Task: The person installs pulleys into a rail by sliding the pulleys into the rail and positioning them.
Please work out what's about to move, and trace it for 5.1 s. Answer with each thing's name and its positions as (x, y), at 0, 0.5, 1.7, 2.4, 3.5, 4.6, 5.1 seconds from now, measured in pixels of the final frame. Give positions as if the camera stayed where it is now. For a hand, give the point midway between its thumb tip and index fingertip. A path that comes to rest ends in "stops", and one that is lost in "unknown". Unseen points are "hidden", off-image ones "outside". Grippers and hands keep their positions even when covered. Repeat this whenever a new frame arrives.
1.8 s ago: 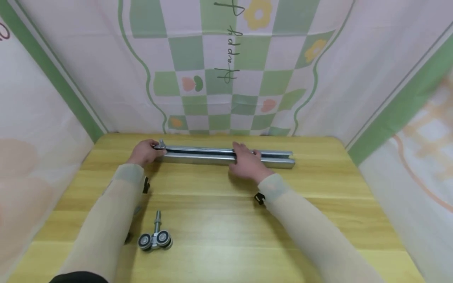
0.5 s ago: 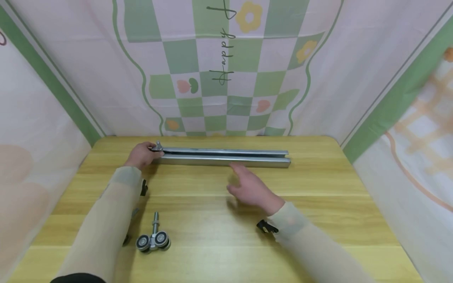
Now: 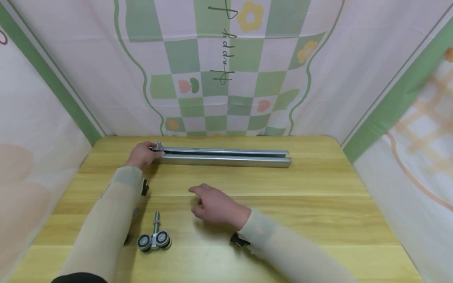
metal four-wheel pulley with bolt: (154, 237) (154, 237) (171, 233) (180, 233) (191, 228) (206, 227) (206, 229)
right hand: (200, 199) (175, 224) (189, 235) (196, 235) (201, 231) (211, 210) (214, 206)

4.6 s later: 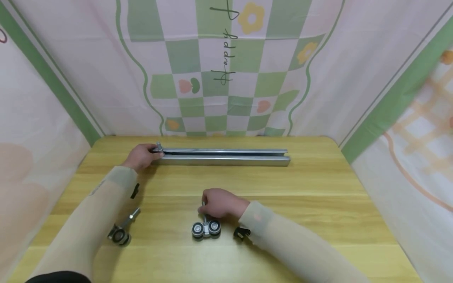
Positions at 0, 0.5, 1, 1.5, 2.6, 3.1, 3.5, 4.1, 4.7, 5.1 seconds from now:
metal four-wheel pulley with bolt: (206, 226) (207, 228) (207, 230) (206, 212) (205, 212) (204, 213) (207, 211) (219, 207) (240, 198) (257, 189)
right hand: (211, 209) (214, 206) (217, 204) (217, 203) (217, 208) (216, 207) (220, 205) (231, 202) (252, 190) (269, 181)

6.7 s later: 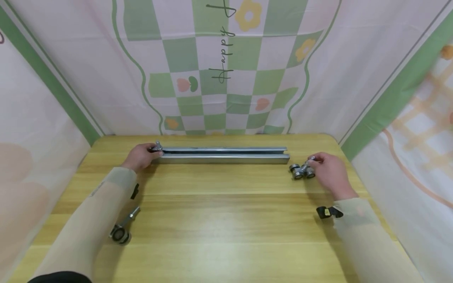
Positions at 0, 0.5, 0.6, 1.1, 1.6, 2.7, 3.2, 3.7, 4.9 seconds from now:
metal four-wheel pulley with bolt: (302, 171) (305, 162) (305, 160) (299, 156) (297, 156) (293, 155) (289, 154) (287, 153) (274, 149)
right hand: (318, 160) (321, 151) (321, 149) (315, 146) (310, 146) (303, 145) (298, 146) (296, 146) (283, 146)

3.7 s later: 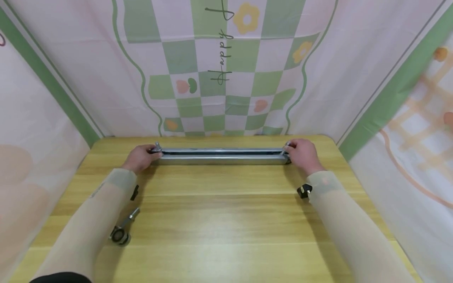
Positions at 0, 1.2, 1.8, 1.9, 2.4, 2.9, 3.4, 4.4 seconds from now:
metal four-wheel pulley with bolt: (285, 153) (273, 150) (257, 149) (254, 149) (239, 149) (230, 149) (222, 149) (199, 147)
right hand: (294, 146) (281, 147) (265, 146) (262, 147) (246, 147) (237, 147) (229, 147) (208, 148)

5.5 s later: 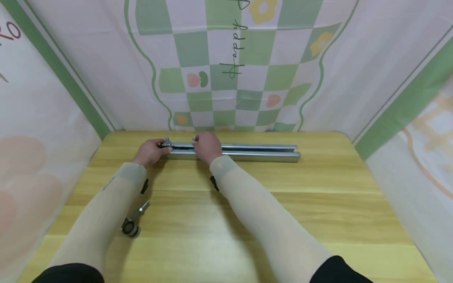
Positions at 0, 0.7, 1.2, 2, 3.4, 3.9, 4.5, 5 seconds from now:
metal four-wheel pulley with bolt: (132, 225) (132, 225) (132, 225) (132, 225) (132, 225) (133, 226) (157, 226) (185, 224)
right hand: (203, 144) (199, 143) (199, 144) (200, 154) (153, 211) (152, 215) (173, 216) (198, 208)

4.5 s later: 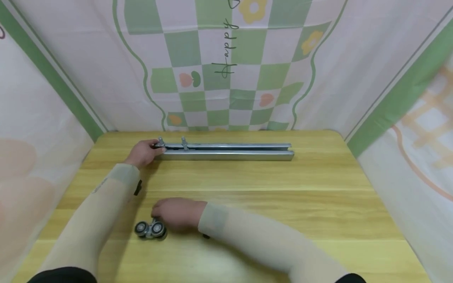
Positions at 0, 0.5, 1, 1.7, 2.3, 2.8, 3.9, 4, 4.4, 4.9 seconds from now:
metal four-wheel pulley with bolt: (151, 228) (180, 225) (182, 225) (198, 223) (203, 216) (201, 211) (202, 211) (203, 211) (208, 210) (222, 207)
right hand: (167, 218) (193, 209) (193, 212) (208, 210) (211, 199) (214, 209) (213, 205) (213, 205) (220, 203) (233, 198)

